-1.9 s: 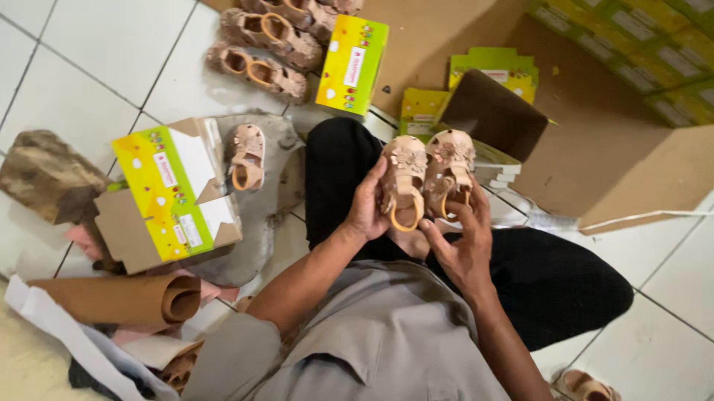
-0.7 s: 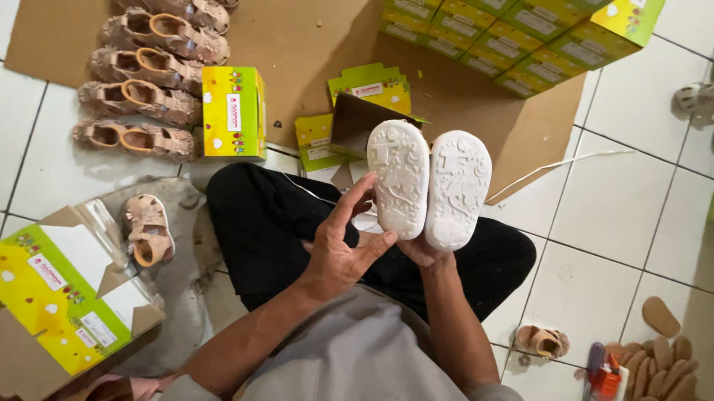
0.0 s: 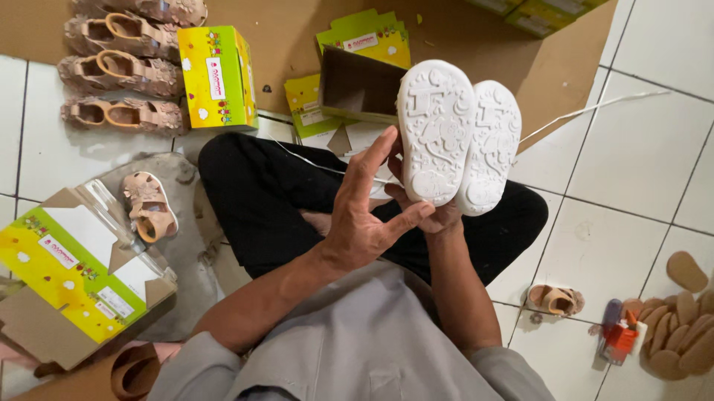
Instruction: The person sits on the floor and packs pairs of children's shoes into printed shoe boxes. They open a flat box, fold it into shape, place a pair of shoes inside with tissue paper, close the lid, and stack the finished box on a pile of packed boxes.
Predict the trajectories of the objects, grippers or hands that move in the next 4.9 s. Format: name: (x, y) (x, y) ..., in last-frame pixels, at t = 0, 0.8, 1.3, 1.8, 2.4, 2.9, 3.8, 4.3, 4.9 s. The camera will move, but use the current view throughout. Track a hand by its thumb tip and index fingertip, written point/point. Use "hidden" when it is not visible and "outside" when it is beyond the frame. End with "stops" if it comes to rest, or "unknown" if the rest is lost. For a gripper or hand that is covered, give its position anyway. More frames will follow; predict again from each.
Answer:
pair of pink children's sandals: (459, 138) (453, 139) (445, 153) (443, 158) (385, 131) (307, 18) (290, 4) outside outside
open yellow-green shoe box: (363, 85) (363, 85) (363, 85) (363, 85) (363, 85) (363, 85) (363, 85) (382, 85) (426, 86)
left hand: (428, 212)/(387, 134) (427, 208)/(387, 134) (414, 216)/(382, 140) (412, 219)/(384, 143) (315, 178)/(304, 150) (302, 155)/(287, 132) (303, 162)/(290, 145) (300, 153)/(285, 139) (297, 156)/(281, 143)
right hand: (462, 183)/(419, 137) (457, 185)/(410, 140) (456, 176)/(418, 143) (445, 173)/(423, 143) (389, 163)/(387, 139) (332, 30)/(336, 29) (304, 9)/(321, 19) (413, 103)/(421, 103) (461, 112)/(459, 111)

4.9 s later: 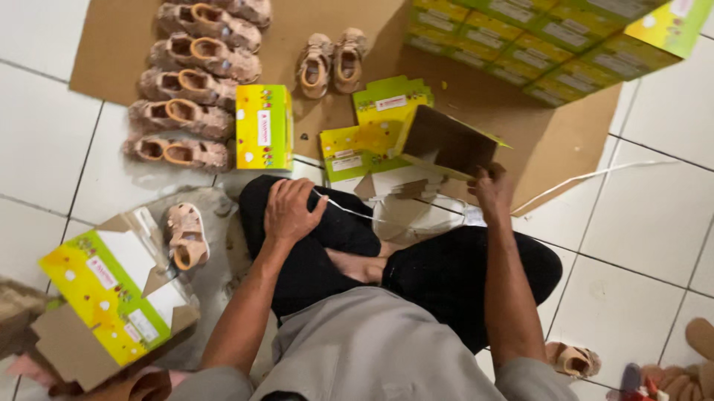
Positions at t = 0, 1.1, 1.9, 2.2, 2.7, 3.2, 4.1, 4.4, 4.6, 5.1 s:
pair of pink children's sandals: (332, 62) (332, 62) (332, 62) (332, 62) (332, 62) (332, 62) (332, 62) (331, 66) (334, 53) (324, 12)
open yellow-green shoe box: (448, 143) (392, 143) (392, 143) (393, 137) (392, 150) (374, 151) stops
left hand: (325, 198)/(311, 186) (322, 198)/(309, 184) (327, 196)/(315, 184) (327, 193)/(314, 180) (346, 185)/(336, 165) (376, 202)/(365, 165) (331, 89)/(323, 74) (346, 80)/(324, 71) (332, 60)/(321, 50) (325, 58)/(317, 48)
right hand: (480, 166)/(478, 165) outside (446, 153)/(457, 138) (410, 170)/(416, 157) (415, 181)/(418, 170) (423, 164)/(422, 159) (448, 185)/(453, 176) (438, 195)/(441, 190) stops

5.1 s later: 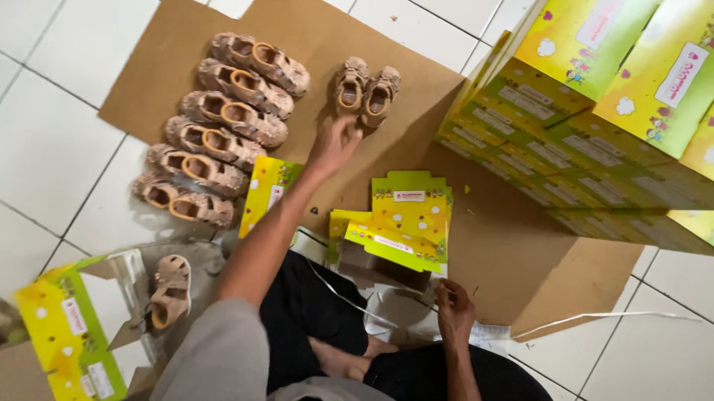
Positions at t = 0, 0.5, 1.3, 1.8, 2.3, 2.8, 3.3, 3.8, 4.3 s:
open yellow-green shoe box: (388, 258) (396, 237) (550, 249) stops
closed yellow-green shoe box: (269, 195) (269, 195) (311, 189) (396, 261) (385, 338) (357, 399) (375, 318) (373, 328) (368, 318)
left hand: (359, 129)/(353, 116) (362, 235)/(357, 212) (327, 202)/(286, 161) (405, 274)/(376, 210) (336, 239)/(371, 257) (351, 330)/(366, 330) (363, 319)/(369, 261) (357, 315)/(365, 257) (327, 283)/(355, 265)
right hand: (442, 285)/(443, 280) (439, 245)/(440, 233) (566, 286)/(564, 284) (412, 274)/(438, 249) (396, 338)/(411, 274) outside/(356, 333) (392, 316)/(419, 271) (385, 324)/(412, 280) (416, 325)/(419, 291)

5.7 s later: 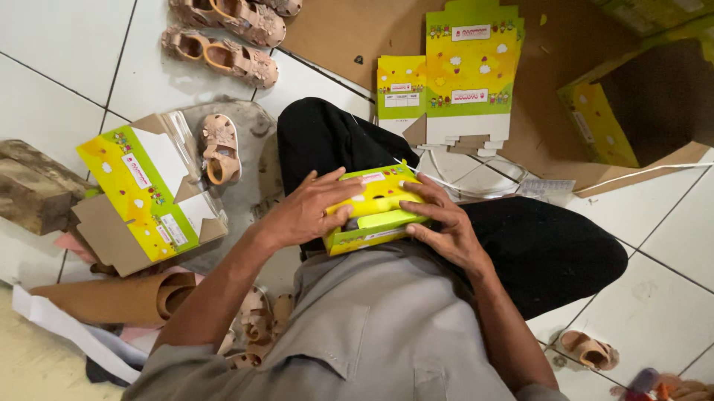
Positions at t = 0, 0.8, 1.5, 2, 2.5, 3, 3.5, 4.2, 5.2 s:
left hand: (350, 212)/(359, 186) (363, 218)/(370, 194) (365, 222)/(368, 194) (374, 217)/(371, 185) (356, 205)/(373, 183) (352, 203)/(361, 186) (361, 217)/(364, 184) (361, 208)/(366, 189) (361, 210)/(364, 200)
right hand: (406, 233)/(400, 206) (407, 226)/(404, 212) (412, 206)/(404, 204) (398, 207)/(390, 179) (403, 207)/(398, 184) (426, 197)/(418, 180) (415, 201)/(404, 183) (434, 240)/(427, 209) (402, 194)/(403, 183)

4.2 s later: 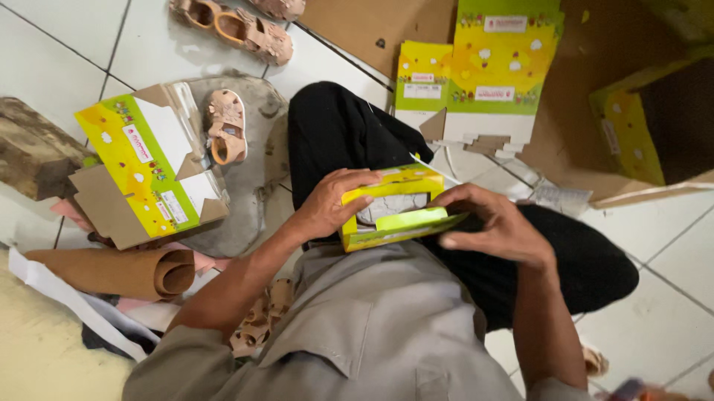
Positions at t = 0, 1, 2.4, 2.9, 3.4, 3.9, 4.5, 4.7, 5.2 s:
open yellow-green shoe box: (656, 120) (656, 120) (656, 120) (680, 113) (564, 59) outside outside stops
closed yellow-green shoe box: (395, 207) (394, 211) (438, 167) (419, 145) (405, 142) (375, 127) (487, 72) (501, 75) (459, 202)
left hand: (370, 199)/(377, 180) (371, 202)/(374, 191) (411, 175)/(413, 109) (391, 148)/(405, 127) (369, 140)/(391, 136) (337, 132)/(361, 123) (451, 40)/(463, 60) (467, 61)/(482, 56) (456, 144)/(474, 140)
right hand: (445, 241)/(440, 207) (414, 188)/(415, 176) (440, 173)/(470, 133) (614, 144)/(664, 130) (541, 119)/(546, 114) outside (545, 70)/(498, 71) (567, 90)/(543, 67) (508, 194)/(499, 171)

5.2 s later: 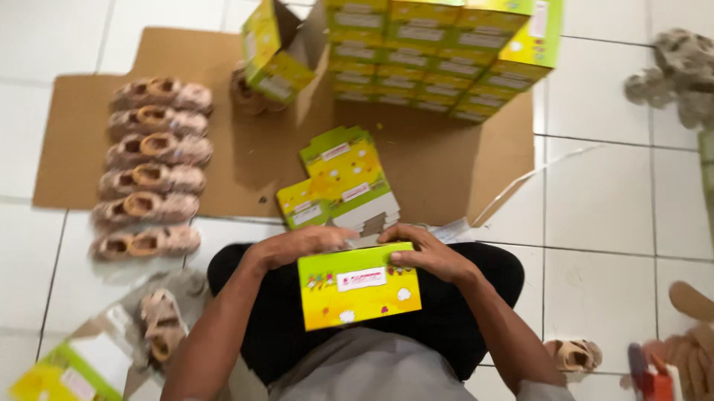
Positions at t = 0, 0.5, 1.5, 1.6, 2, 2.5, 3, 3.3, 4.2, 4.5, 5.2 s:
pair of pink children's sandals: (251, 94) (251, 94) (251, 94) (251, 94) (251, 94) (270, 107) (374, 221) (375, 227) (455, 219) (585, 319) (533, 261)
open yellow-green shoe box: (281, 52) (281, 52) (244, 51) (243, 45) (258, 6) (258, 6) (272, 17) (268, 44) (393, 153) (514, 218) (517, 227)
closed yellow-green shoe box: (359, 285) (613, 29) outside outside hidden hidden hidden hidden hidden hidden hidden
left hand: (334, 246)/(354, 234) (266, 230)/(278, 223) (273, 107)/(272, 106) (265, 141)/(269, 133) (254, 75)/(235, 47) (256, 81)/(240, 59) (283, 36)/outside (280, 68)/(274, 53) (372, 174)/(382, 169) (472, 216)/(483, 213) (460, 225)/(477, 220)
right hand: (397, 259)/(385, 246) (647, 65)/(625, 60) (431, 184)/(430, 181) (409, 170)/(409, 168) (310, 119)/(309, 104) (286, 145)/(280, 130) (382, 232)/(391, 223) (378, 245)/(396, 238) (457, 256)/(455, 237) (571, 338)/(560, 319) (515, 263)/(510, 248)

